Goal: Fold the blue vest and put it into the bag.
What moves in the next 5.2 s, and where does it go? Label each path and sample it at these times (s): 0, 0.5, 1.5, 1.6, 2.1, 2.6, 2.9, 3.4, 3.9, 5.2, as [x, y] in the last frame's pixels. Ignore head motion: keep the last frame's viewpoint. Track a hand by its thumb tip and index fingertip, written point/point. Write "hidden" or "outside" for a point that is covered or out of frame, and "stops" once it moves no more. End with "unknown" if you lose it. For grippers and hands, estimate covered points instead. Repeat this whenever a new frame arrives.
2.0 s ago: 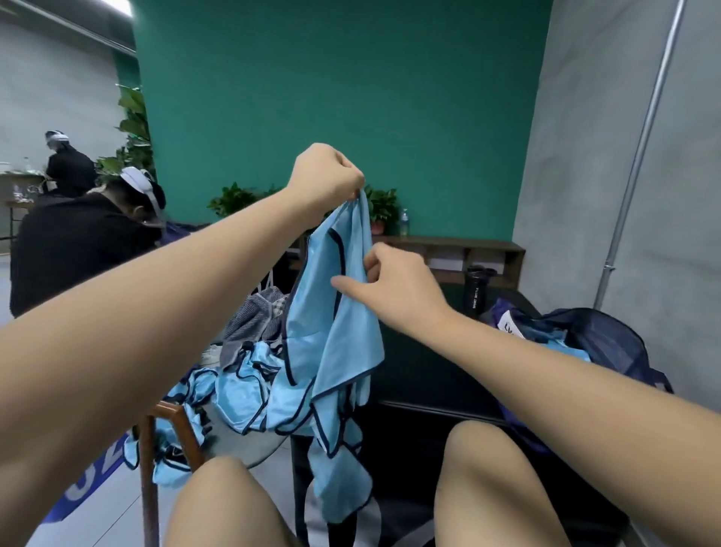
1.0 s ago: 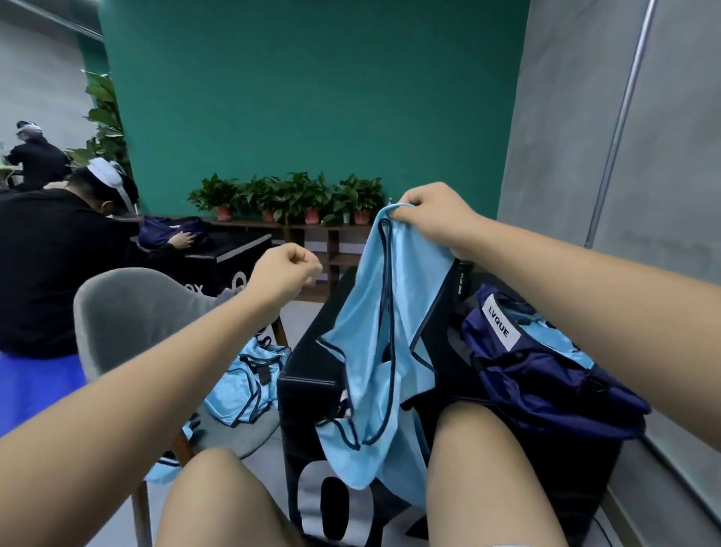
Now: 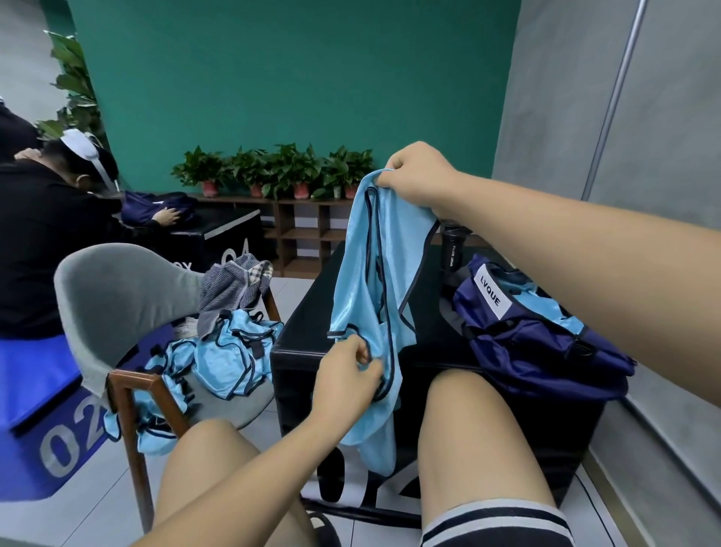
light blue vest with black trim: [377, 305] [386, 334] [367, 399] [366, 399] [356, 387] [345, 371] [348, 362] [351, 370] [344, 373] [350, 346]
left hand: [379, 363]/[364, 368] [347, 304]/[362, 292] [379, 279]/[359, 298] [374, 272]/[353, 293] [369, 253]/[365, 266] [292, 227]/[301, 228] [244, 211]/[251, 210] [225, 199]/[231, 190] [238, 199]/[241, 188] [250, 238]/[240, 213]
right hand: [384, 181]/[393, 185] [385, 194]/[394, 197] [395, 256]/[402, 257] [394, 257]/[406, 269] [372, 273]/[376, 280] [435, 219]/[443, 220] [479, 196]/[478, 200] [473, 232]/[462, 242] [487, 226]/[466, 219] [507, 158]/[508, 171]

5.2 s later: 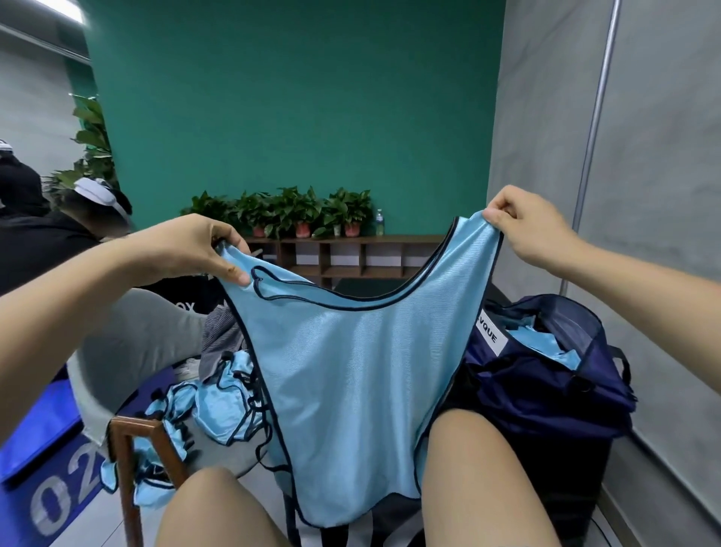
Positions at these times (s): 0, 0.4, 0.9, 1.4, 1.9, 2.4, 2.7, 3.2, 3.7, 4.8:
light blue vest with black trim: [349, 389] [352, 392] [354, 380] [368, 363] [383, 354] [381, 375] [376, 376] [372, 375] [372, 368] [371, 355]
left hand: [254, 287]/[245, 264] [254, 275]/[249, 262] [254, 211]/[242, 235] [265, 205]/[263, 208] [307, 241]/[307, 240] [322, 290]/[321, 289] [324, 296]/[322, 296] [326, 284]/[324, 279] [323, 306]/[318, 308] [318, 369]/[304, 374]
right hand: [489, 208]/[491, 219] [494, 206]/[494, 215] [493, 196]/[495, 207] [481, 173]/[481, 180] [450, 214]/[453, 218] [424, 264]/[428, 268] [422, 274]/[426, 275] [418, 271]/[420, 272] [401, 298]/[401, 297] [411, 370]/[428, 371]

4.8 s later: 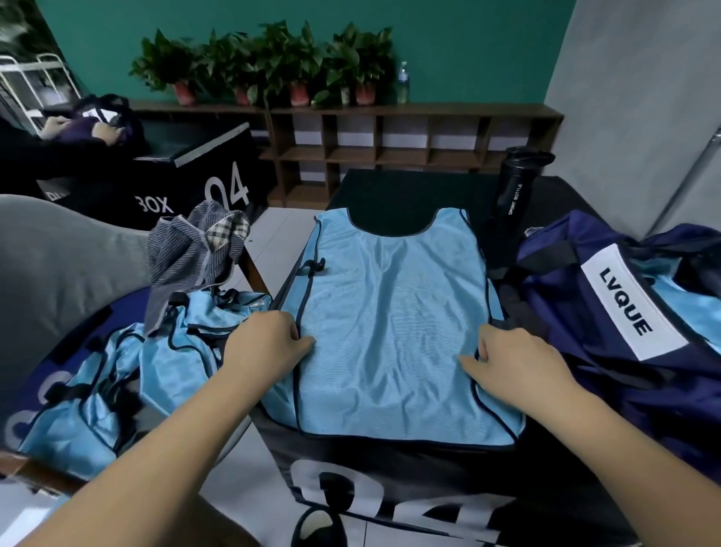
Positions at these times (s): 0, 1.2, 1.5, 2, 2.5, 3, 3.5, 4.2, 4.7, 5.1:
light blue vest with black trim: [392, 321] [387, 327] [387, 325] [386, 327] [385, 328] [385, 322] [383, 311] [383, 309] [385, 279] [385, 279]
left hand: [307, 337]/[285, 345] [261, 340]/[238, 357] [258, 343]/[234, 359] [327, 314]/[332, 296] [329, 295]/[296, 293] [335, 274]/[323, 259] [325, 223]/[322, 217] [329, 217]/[326, 217] [323, 156]/[321, 155] [328, 159]/[320, 160]
right hand: [460, 351]/[490, 357] [502, 362]/[522, 375] [510, 362]/[532, 381] [428, 345]/[430, 313] [451, 326]/[491, 304] [437, 297]/[461, 292] [438, 232]/[443, 236] [444, 218]/[448, 214] [464, 149]/[461, 149] [469, 162]/[469, 164]

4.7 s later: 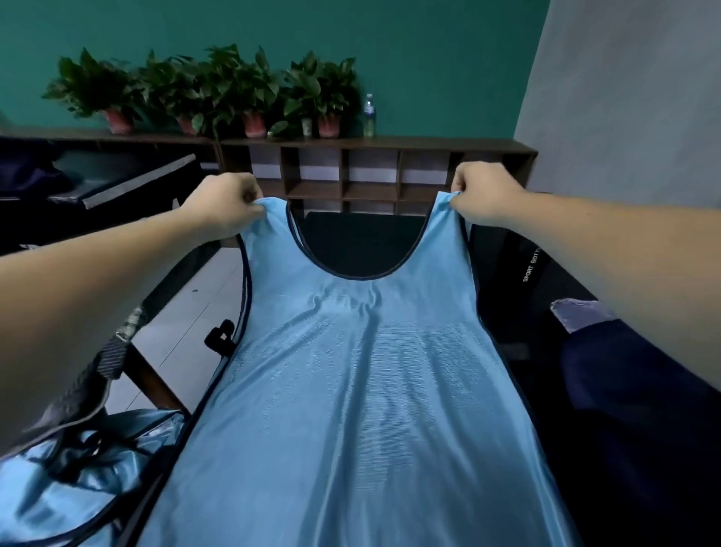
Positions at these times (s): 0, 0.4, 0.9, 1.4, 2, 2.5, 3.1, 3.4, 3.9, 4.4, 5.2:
light blue vest with black trim: [358, 389] [360, 422] outside outside outside [363, 532] outside [370, 542] [385, 537] outside outside
left hand: [260, 207]/[258, 205] [257, 220]/[244, 221] [194, 367]/[167, 378] outside outside outside [184, 468]/[129, 479] [235, 399]/[206, 399] [303, 359]/[295, 344] outside outside
right hand: [462, 198]/[459, 198] [484, 223]/[485, 226] [535, 383]/[556, 392] outside outside outside outside outside outside outside outside

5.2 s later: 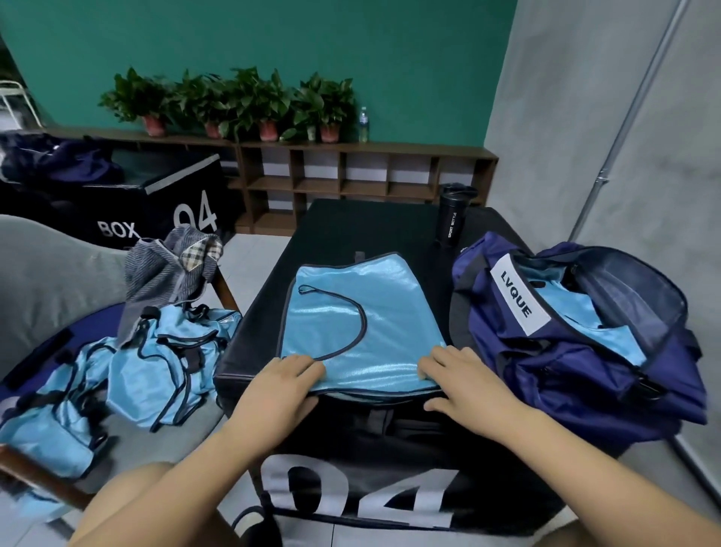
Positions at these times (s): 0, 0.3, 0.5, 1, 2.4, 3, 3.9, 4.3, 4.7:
left hand: [307, 402]/[315, 386] [299, 379]/[303, 365] [296, 370]/[305, 350] [290, 325]/[299, 309] [334, 321]/[340, 304] [339, 319]/[334, 296] [295, 379]/[305, 368] [273, 374]/[294, 364] [271, 380]/[283, 374]
right hand: [423, 408]/[424, 381] [437, 389]/[430, 376] [453, 374]/[451, 363] [459, 332]/[457, 321] [384, 304]/[390, 302] [372, 320]/[383, 291] [407, 376]/[418, 360] [409, 369]/[424, 363] [411, 365]/[422, 362]

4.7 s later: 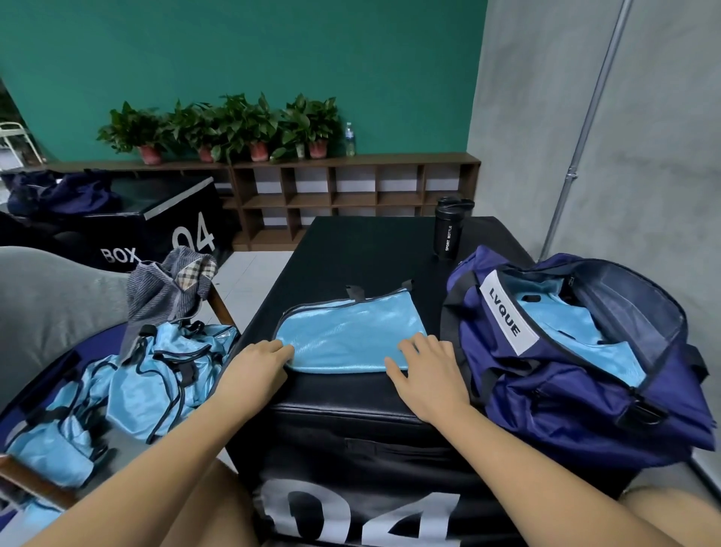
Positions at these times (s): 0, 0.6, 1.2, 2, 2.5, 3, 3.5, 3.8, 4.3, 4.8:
light blue vest with black trim: [351, 334] [355, 340] [366, 350] [405, 406] [397, 394] [394, 393] [394, 393] [393, 410] [382, 427] [383, 454]
left hand: [266, 380]/[277, 373] [307, 399]/[313, 391] [285, 397]/[299, 381] [363, 363]/[357, 348] [349, 372]/[348, 353] [351, 374]/[335, 356] [382, 432]/[382, 414] [349, 434]/[370, 427] [423, 507]/[416, 476] outside/[374, 520]
right hand: [392, 357]/[404, 355] [320, 408]/[325, 385] [355, 398]/[367, 413] [458, 381]/[478, 406] [452, 367]/[466, 391] [452, 376]/[457, 386] [435, 407]/[442, 421] [425, 433]/[442, 457] [445, 449]/[440, 458] [420, 546]/[430, 498]

